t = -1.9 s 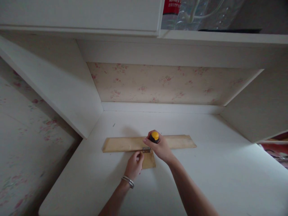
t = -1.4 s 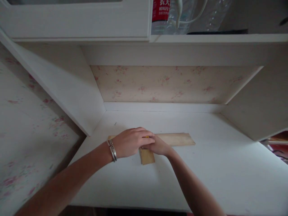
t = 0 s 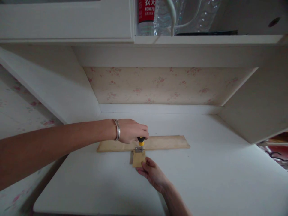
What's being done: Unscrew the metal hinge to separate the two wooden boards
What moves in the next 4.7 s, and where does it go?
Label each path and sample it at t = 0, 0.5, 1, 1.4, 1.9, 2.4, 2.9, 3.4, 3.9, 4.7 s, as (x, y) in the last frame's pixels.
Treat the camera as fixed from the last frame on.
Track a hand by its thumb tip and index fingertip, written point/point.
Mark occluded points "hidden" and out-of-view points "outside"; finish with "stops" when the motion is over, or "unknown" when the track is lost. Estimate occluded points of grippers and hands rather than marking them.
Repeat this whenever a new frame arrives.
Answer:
left hand: (138, 141)/(147, 140) (144, 142)/(144, 137) (145, 142)/(151, 133) (145, 143)/(146, 134) (145, 146)/(154, 136) (146, 142)/(155, 137) (150, 142)/(154, 133) (143, 141)/(153, 136) (145, 138)/(152, 132) (147, 140)/(152, 130)

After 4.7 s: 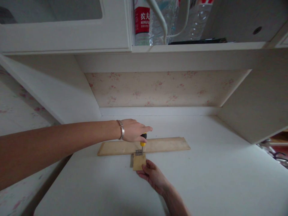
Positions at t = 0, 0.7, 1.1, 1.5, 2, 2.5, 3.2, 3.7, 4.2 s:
left hand: (145, 142)/(151, 132) (139, 139)/(149, 140) (142, 140)/(149, 138) (142, 139)/(145, 136) (143, 140)/(143, 134) (143, 141)/(148, 136) (144, 141)/(150, 135) (143, 141)/(148, 137) (143, 143)/(150, 140)

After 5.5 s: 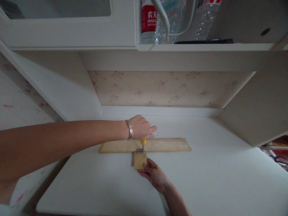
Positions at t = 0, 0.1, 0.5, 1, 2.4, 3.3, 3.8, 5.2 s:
left hand: (154, 136)/(151, 130) (154, 140)/(151, 132) (148, 140)/(144, 132) (150, 142)/(150, 133) (147, 140)/(146, 135) (144, 143)/(149, 135) (142, 141)/(148, 137) (147, 144)/(152, 133)

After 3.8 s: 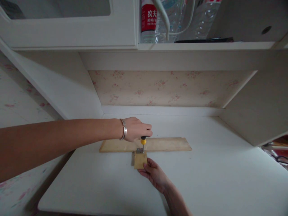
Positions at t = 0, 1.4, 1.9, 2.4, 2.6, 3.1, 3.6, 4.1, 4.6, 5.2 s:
yellow and black screwdriver: (144, 141) (143, 139) (144, 142) (142, 141) (143, 140) (143, 142) (142, 140) (140, 140) (140, 140) (137, 139)
left hand: (142, 141)/(148, 136) (147, 143)/(152, 132) (142, 141)/(151, 137) (146, 141)/(148, 134) (145, 144)/(151, 135) (143, 143)/(148, 137) (142, 140)/(144, 136) (147, 137)/(144, 130) (146, 137)/(136, 131) (142, 128)/(129, 132)

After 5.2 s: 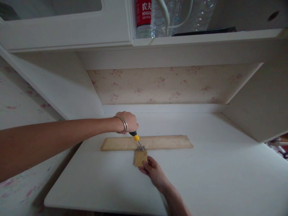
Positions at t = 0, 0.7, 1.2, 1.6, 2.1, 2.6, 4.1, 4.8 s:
left hand: (141, 126)/(128, 131) (141, 137)/(146, 127) (146, 130)/(135, 127) (149, 132)/(142, 128) (143, 137)/(147, 126) (137, 138)/(145, 129) (145, 136)/(143, 128) (146, 127)/(136, 125)

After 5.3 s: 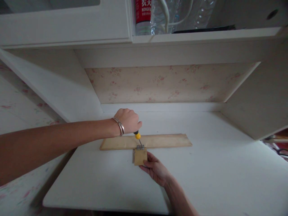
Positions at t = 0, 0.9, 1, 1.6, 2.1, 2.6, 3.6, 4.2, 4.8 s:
yellow and black screwdriver: (138, 136) (122, 134) (123, 140) (117, 150) (115, 150) (115, 151) (113, 151) (107, 149) (137, 153)
left hand: (142, 123)/(133, 122) (112, 132)/(109, 142) (113, 139)/(112, 149) (115, 160)/(119, 160) (114, 162)/(117, 164) (114, 162)/(117, 165) (113, 162)/(116, 165) (108, 158)/(111, 163) (137, 167)/(138, 162)
right hand: (145, 164)/(143, 153) (150, 155)/(150, 159) (150, 154)/(150, 158) (143, 148)/(144, 149) (143, 150)/(141, 150) (142, 150)/(142, 151) (132, 144)/(131, 146) (113, 126)/(116, 125) (136, 167)/(132, 162)

